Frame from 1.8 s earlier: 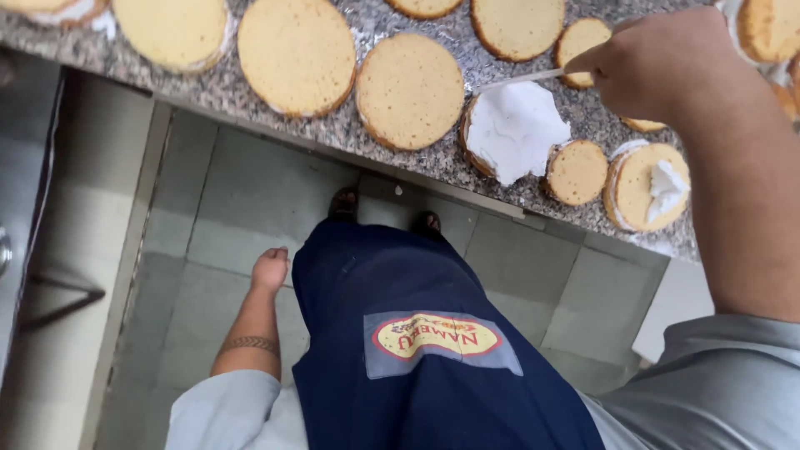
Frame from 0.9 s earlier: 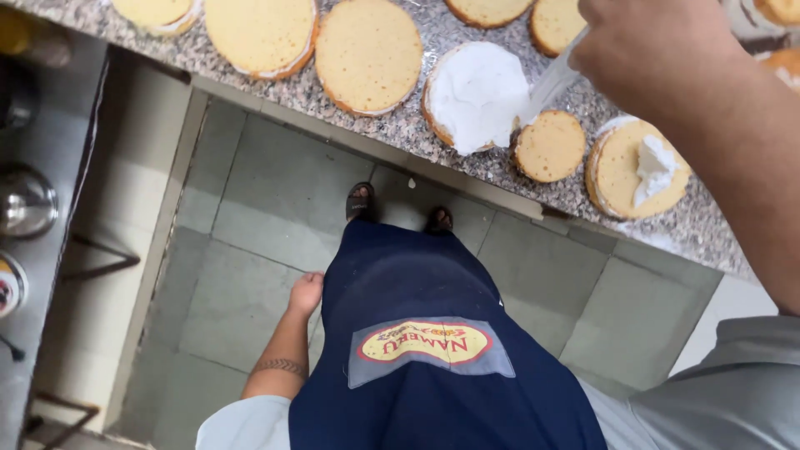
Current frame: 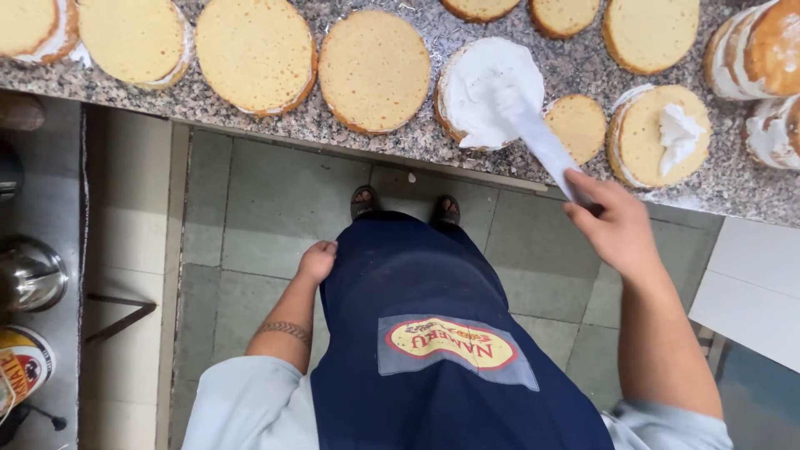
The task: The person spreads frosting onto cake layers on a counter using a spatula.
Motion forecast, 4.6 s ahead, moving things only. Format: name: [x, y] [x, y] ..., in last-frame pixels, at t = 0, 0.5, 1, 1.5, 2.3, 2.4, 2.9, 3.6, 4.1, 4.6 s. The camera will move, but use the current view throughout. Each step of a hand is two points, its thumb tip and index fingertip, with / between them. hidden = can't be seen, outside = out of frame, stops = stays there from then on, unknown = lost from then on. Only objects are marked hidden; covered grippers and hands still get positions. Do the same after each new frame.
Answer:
metal frosting spatula: [545, 148] [521, 129] [554, 103] [530, 79] [512, 119] [528, 111] [513, 151] [540, 140] [485, 139] [478, 157]
left hand: [334, 240]/[333, 246] [339, 241]/[338, 245] [332, 247]/[331, 251] [336, 243]/[336, 247] [335, 239]/[334, 243] [335, 240]/[335, 244] [333, 248]/[332, 253] [329, 245]/[329, 250] [326, 241]/[326, 245] [310, 245]/[309, 251]
right hand: [570, 208]/[574, 172] [543, 184]/[545, 150] [566, 175]/[560, 140] [546, 152]/[544, 119] [540, 168]/[538, 132] [546, 160]/[544, 125] [549, 199]/[542, 168] [543, 209]/[548, 177] [508, 195]/[506, 161] [490, 218]/[498, 186]

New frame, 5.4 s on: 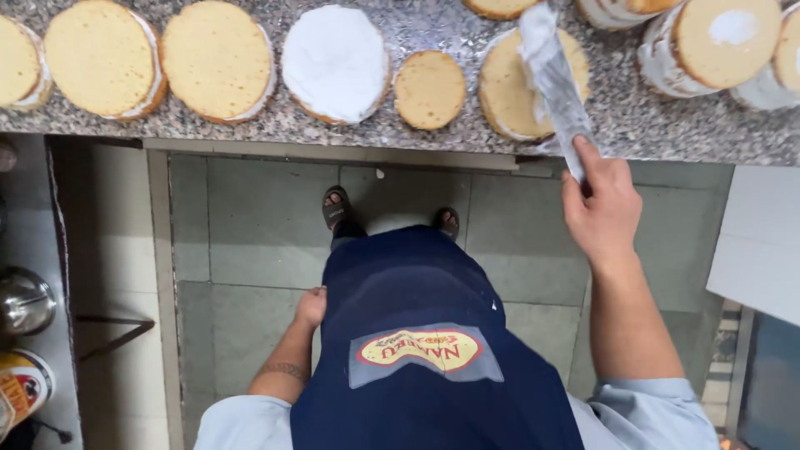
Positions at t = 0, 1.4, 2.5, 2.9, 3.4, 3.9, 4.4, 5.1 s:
metal frosting spatula: [564, 103] [562, 96] [592, 128] [583, 148] [560, 149] [551, 128] [574, 116] [569, 88]
left hand: [326, 278]/[326, 285] [328, 249]/[327, 253] [342, 244]/[342, 246] [337, 246]/[336, 250] [338, 243]/[334, 246] [336, 248]/[336, 249] stops
right hand: [559, 180]/[572, 145] [581, 158]/[584, 127] [584, 191]/[594, 161] [590, 216]/[601, 186] [579, 208]/[587, 179] [566, 192]/[577, 162] [593, 171]/[601, 139] [578, 152]/[584, 118]

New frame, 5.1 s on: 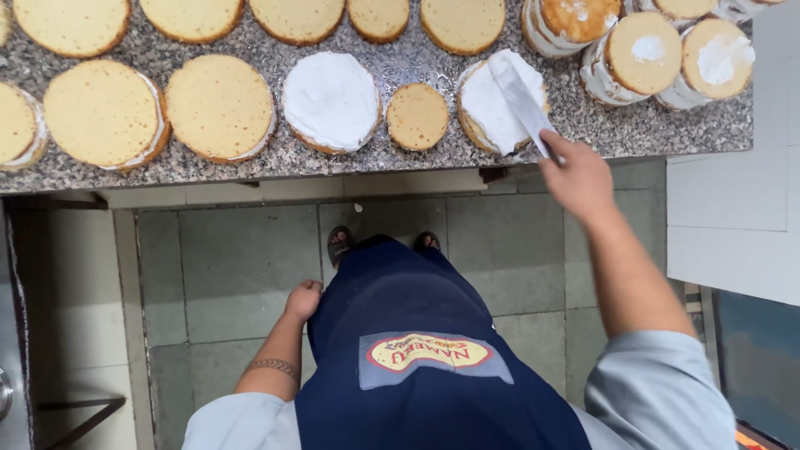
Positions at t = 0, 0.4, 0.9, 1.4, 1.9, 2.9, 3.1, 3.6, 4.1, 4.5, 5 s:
metal frosting spatula: [526, 110] [521, 144] [534, 155] [553, 136] [522, 140] [531, 222] [547, 167] [514, 222] [567, 177] [740, 180] [466, 141]
left hand: [320, 278]/[323, 281] [323, 279]/[326, 282] [324, 265]/[327, 271] [323, 270]/[322, 278] [326, 271]/[324, 275] [320, 261]/[318, 265] [331, 267]/[327, 269] [328, 275]/[327, 280] [344, 246]/[339, 250] [327, 262]/[319, 263] [319, 267]/[317, 269]
right hand: [541, 163]/[542, 135] [544, 181]/[545, 156] [537, 205]/[545, 178] [543, 197]/[551, 172] [539, 188]/[540, 160] [526, 262]/[542, 245] [533, 221]/[539, 207] [522, 253]/[516, 265] [574, 223]/[588, 208] [676, 224]/[669, 229] [454, 210]/[449, 214]

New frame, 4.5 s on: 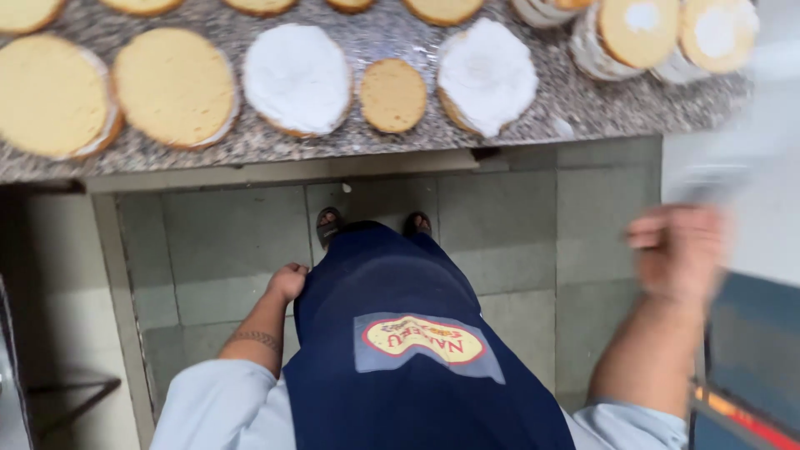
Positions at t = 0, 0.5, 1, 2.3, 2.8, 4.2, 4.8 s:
metal frosting spatula: [731, 169] [444, 132] [499, 155] [572, 182] [607, 132] [579, 4] [531, 100]
left hand: [308, 261]/[301, 262] [300, 266]/[299, 268] [301, 265]/[300, 269] [287, 252]/[285, 253] [261, 243]/[259, 244] [291, 267]/[293, 272] [288, 258]/[292, 264]
right hand: [664, 217]/[656, 222] [433, 206]/[428, 210] [472, 223]/[488, 213] [561, 228]/[564, 227] [621, 194]/[619, 180] [629, 1]/outside [576, 73]/[570, 75]

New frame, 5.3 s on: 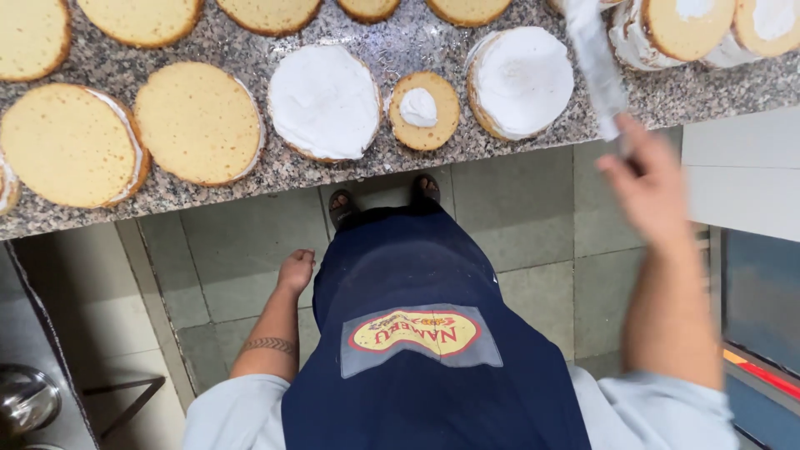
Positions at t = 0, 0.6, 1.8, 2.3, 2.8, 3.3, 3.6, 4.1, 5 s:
metal frosting spatula: [601, 77] [504, 128] [512, 144] [513, 122] [487, 101] [386, 130] [348, 116] [336, 127] [277, 161]
left hand: [312, 248]/[313, 252] [316, 239]/[316, 241] [297, 237]/[300, 240] [273, 244]/[277, 249] [273, 264]/[278, 269] [274, 296]/[276, 297] [255, 299]/[257, 301] [204, 285]/[212, 289] [210, 284]/[217, 283]
right hand: [601, 158]/[618, 117] [513, 179]/[523, 153] [500, 211]/[511, 184] [498, 180]/[512, 154] [500, 173]/[506, 142] [418, 202]/[420, 163] [376, 186]/[378, 144] [341, 206]/[349, 168] [310, 223]/[308, 186]

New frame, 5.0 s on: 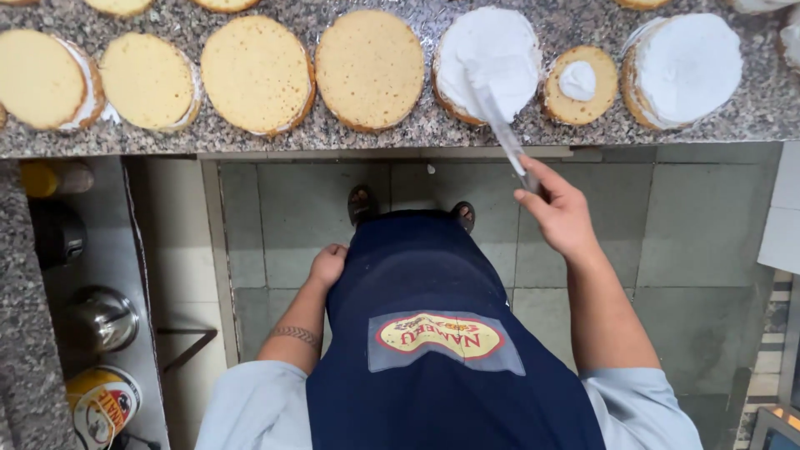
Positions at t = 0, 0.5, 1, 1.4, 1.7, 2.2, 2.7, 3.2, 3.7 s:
metal frosting spatula: [501, 132] [506, 125] [574, 90] [681, 115] [741, 116] [720, 169] [642, 207] [664, 188] outside
left hand: [345, 245]/[346, 246] [341, 248]/[340, 251] [344, 242]/[345, 247] [354, 236]/[353, 242] [379, 238]/[373, 243] [413, 240]/[402, 240] [413, 234]/[402, 234] [412, 225]/[405, 227] [393, 226]/[387, 227]
right hand: [518, 196]/[524, 161] [542, 187]/[540, 152] [561, 167]/[574, 131] [626, 196]/[646, 168] [677, 174]/[715, 158] [686, 215]/[686, 204] [647, 233]/[633, 244] [681, 235]/[673, 230] [713, 217]/[689, 232]

